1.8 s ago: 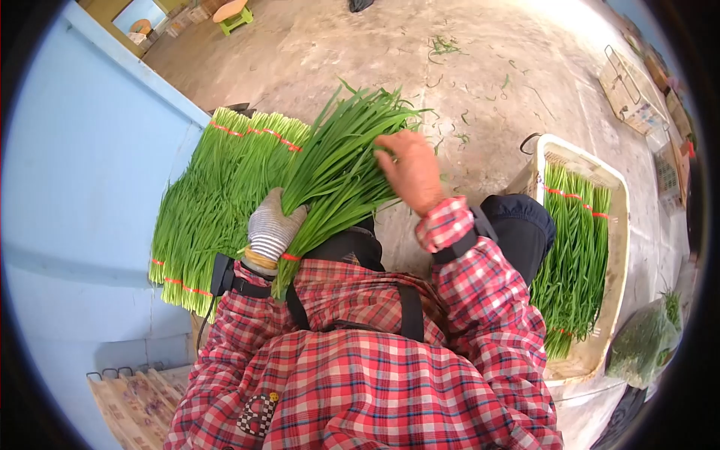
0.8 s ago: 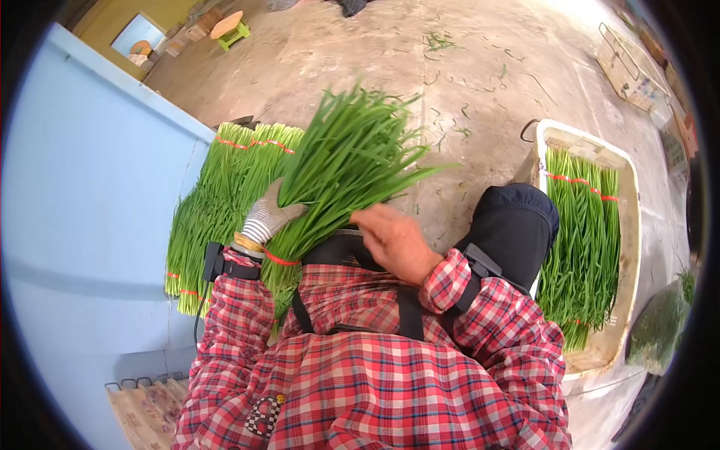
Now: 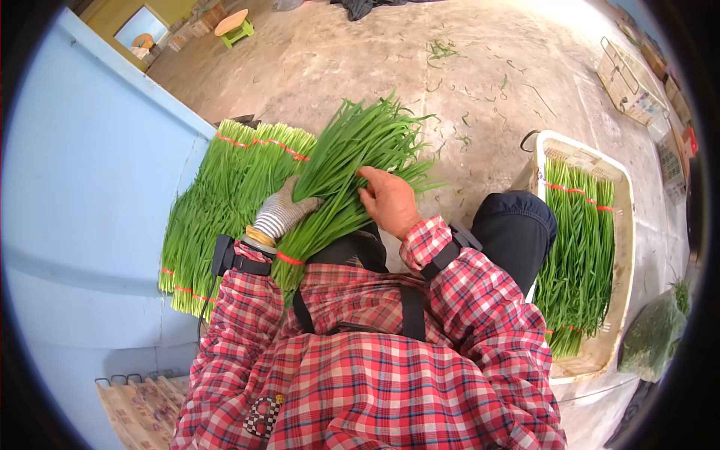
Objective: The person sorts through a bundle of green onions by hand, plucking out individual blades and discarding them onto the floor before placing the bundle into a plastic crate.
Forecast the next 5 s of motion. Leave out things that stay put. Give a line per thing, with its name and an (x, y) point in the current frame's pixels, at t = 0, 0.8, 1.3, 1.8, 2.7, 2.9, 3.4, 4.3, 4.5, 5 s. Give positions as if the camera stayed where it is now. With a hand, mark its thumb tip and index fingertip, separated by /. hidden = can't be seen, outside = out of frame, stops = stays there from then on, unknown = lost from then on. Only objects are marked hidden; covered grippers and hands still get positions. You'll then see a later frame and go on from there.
green onion bundle with red band: (338, 183) (320, 187) (323, 186) (337, 168) (324, 174) (322, 177) (335, 185) (329, 175) stops
left hand: (318, 201)/(292, 175) (287, 208)/(271, 186) (289, 201)/(285, 192) (299, 200)/(288, 185) (278, 204)/(284, 195) (274, 205)/(279, 196) (315, 214)/(287, 180) (342, 226)/(317, 188) (341, 226)/(317, 187) unknown
right hand: (362, 190)/(364, 180) (475, 160)/(474, 158) (414, 164)/(409, 165) (341, 221)/(335, 183) (384, 247)/(365, 219) (384, 253)/(368, 222) (369, 251)/(361, 220) (374, 195)/(375, 190) (375, 193)/(373, 185) (421, 184)/(418, 185)

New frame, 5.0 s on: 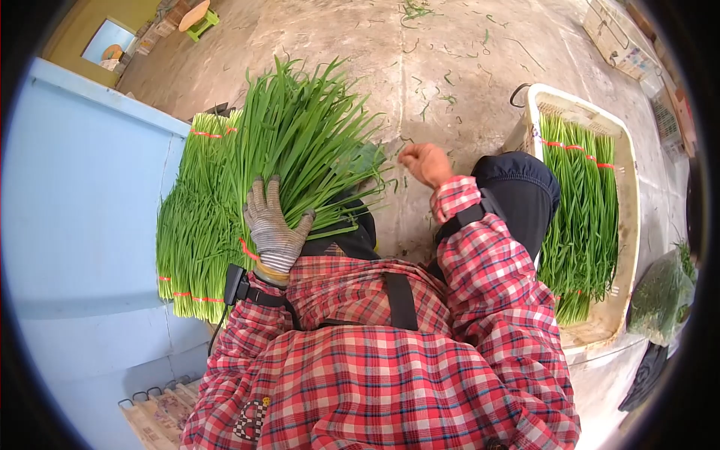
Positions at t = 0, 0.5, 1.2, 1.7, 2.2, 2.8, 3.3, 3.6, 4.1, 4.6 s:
green onion bundle with red band: (296, 159) (294, 162) (293, 164) (295, 164) (285, 154) (307, 162) (305, 161) (304, 160) (301, 169) (312, 171)
right hand: (403, 153)/(400, 154) (377, 174)/(382, 170) (395, 161)/(391, 154) (380, 169)/(376, 165) (280, 193)/(269, 178) (318, 201)/(302, 178) (336, 184)/(325, 165) (323, 200)/(305, 165) (344, 216)/(323, 177) (372, 256)/(353, 230)

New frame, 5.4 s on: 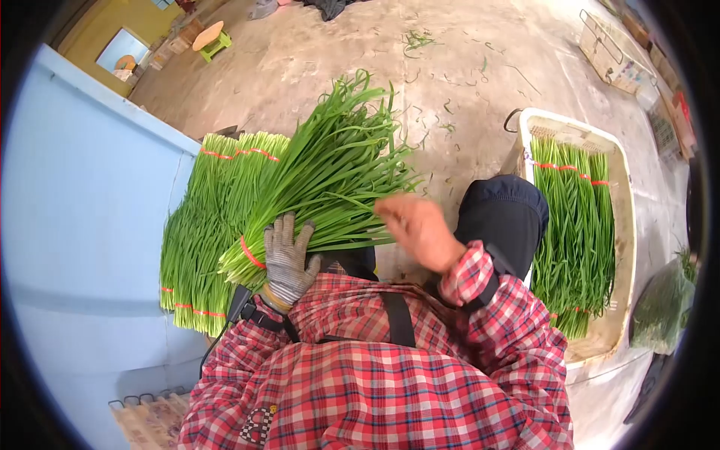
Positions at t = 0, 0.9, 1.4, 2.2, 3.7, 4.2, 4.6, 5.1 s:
green onion bundle with red band: (317, 193) (302, 199) (313, 191) (328, 182) (323, 188) (316, 184) (322, 188) (315, 184)
left hand: (316, 260)/(308, 223) (312, 260)/(305, 229) (315, 262)/(314, 237) (314, 259)/(315, 238) (318, 260)/(320, 239) (318, 258)/(320, 235) stops
right hand: (384, 223)/(376, 207) (387, 135)/(381, 140) (376, 121)/(375, 114) (447, 78)/(440, 76) (373, 95)/(372, 95) (366, 95)/(365, 100) (433, 65)/(446, 61) (364, 112)/(359, 109)

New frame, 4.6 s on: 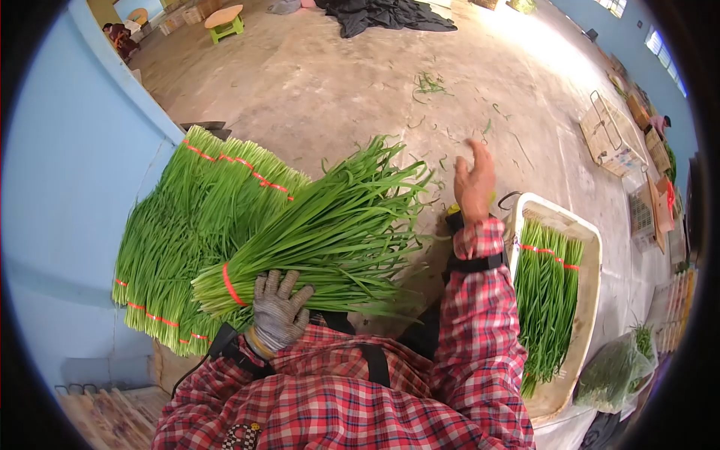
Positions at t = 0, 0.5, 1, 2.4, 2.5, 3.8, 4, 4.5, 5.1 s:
right hand: (467, 147)/(480, 145) (389, 180)/(384, 175) (370, 176)/(369, 173) (505, 287)/(498, 284) (502, 290)/(495, 286) (390, 322)/(389, 317) (412, 314)/(405, 314) (434, 251)/(434, 239) (430, 234)/(429, 214)

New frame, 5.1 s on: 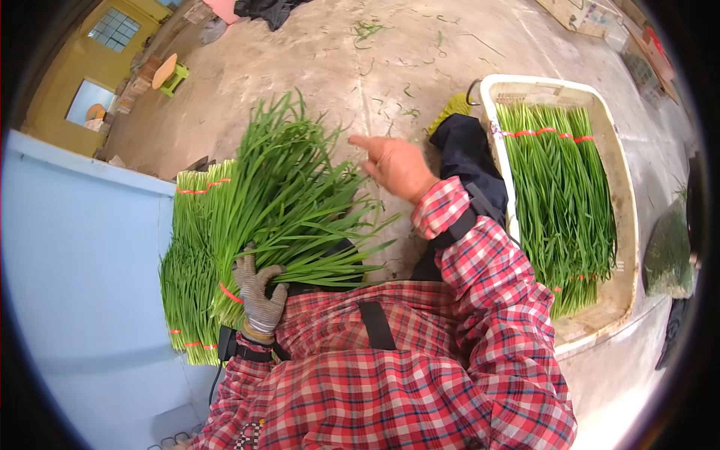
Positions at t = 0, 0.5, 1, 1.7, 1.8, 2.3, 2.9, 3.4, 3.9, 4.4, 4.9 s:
green onion bundle with red band: (279, 219) (283, 218) (276, 217) (270, 222) (271, 222) (271, 223) (271, 225) (274, 229) (297, 224) (292, 222) (280, 222)
left hand: (283, 287)/(281, 271) (284, 287)/(281, 269) (284, 286)/(279, 268) (289, 286)/(284, 270) (290, 286)/(284, 269) (291, 286)/(285, 267) (292, 286)/(286, 268) (285, 300)/(283, 283) (250, 222)/(237, 200) (261, 223)/(259, 209) (243, 223)/(247, 216)
right hand: (369, 160)/(359, 141) (403, 137)/(396, 125) (385, 182)/(378, 189) (350, 198)/(342, 199) (344, 205)/(340, 202) (334, 211)/(341, 211) (378, 171)/(380, 169) (298, 246)/(278, 223) (321, 271)/(297, 247) (310, 271)/(293, 251) (301, 289)/(271, 271)

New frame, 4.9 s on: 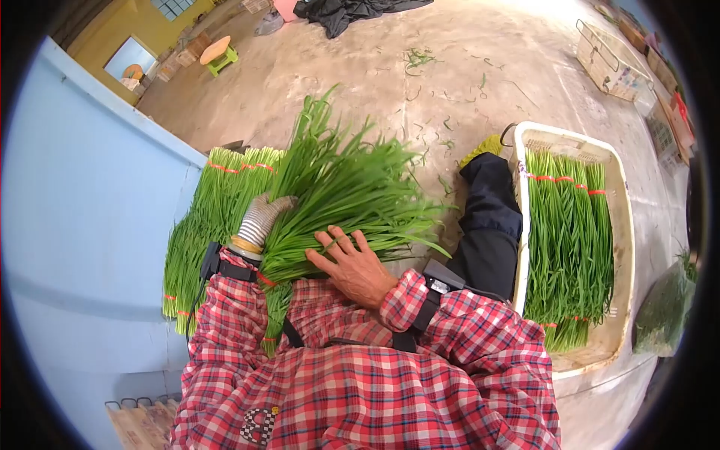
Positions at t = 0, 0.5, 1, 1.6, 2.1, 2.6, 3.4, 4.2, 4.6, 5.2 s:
green onion bundle with red band: (328, 208) (333, 211) (331, 215) (319, 218) (315, 218) (315, 219) (316, 217) (315, 223) (323, 218) (326, 219)
left hand: (290, 201)/(294, 197) (294, 199)/(278, 186) (313, 237)/(316, 227) (317, 244)/(321, 234) (321, 246)/(322, 236) (320, 242)/(322, 233) (319, 246)/(321, 235) (311, 267)/(311, 255) (305, 263)/(305, 257) (307, 261)/(308, 254)
right hand: (334, 274)/(311, 250) (331, 275)/(311, 253) (343, 287)/(327, 266) (369, 220)/(366, 211) (356, 214)/(353, 209) (361, 225)/(360, 217) (363, 222)/(360, 216) (396, 114)/(393, 118) (404, 129)/(399, 130) (384, 157)/(381, 150)

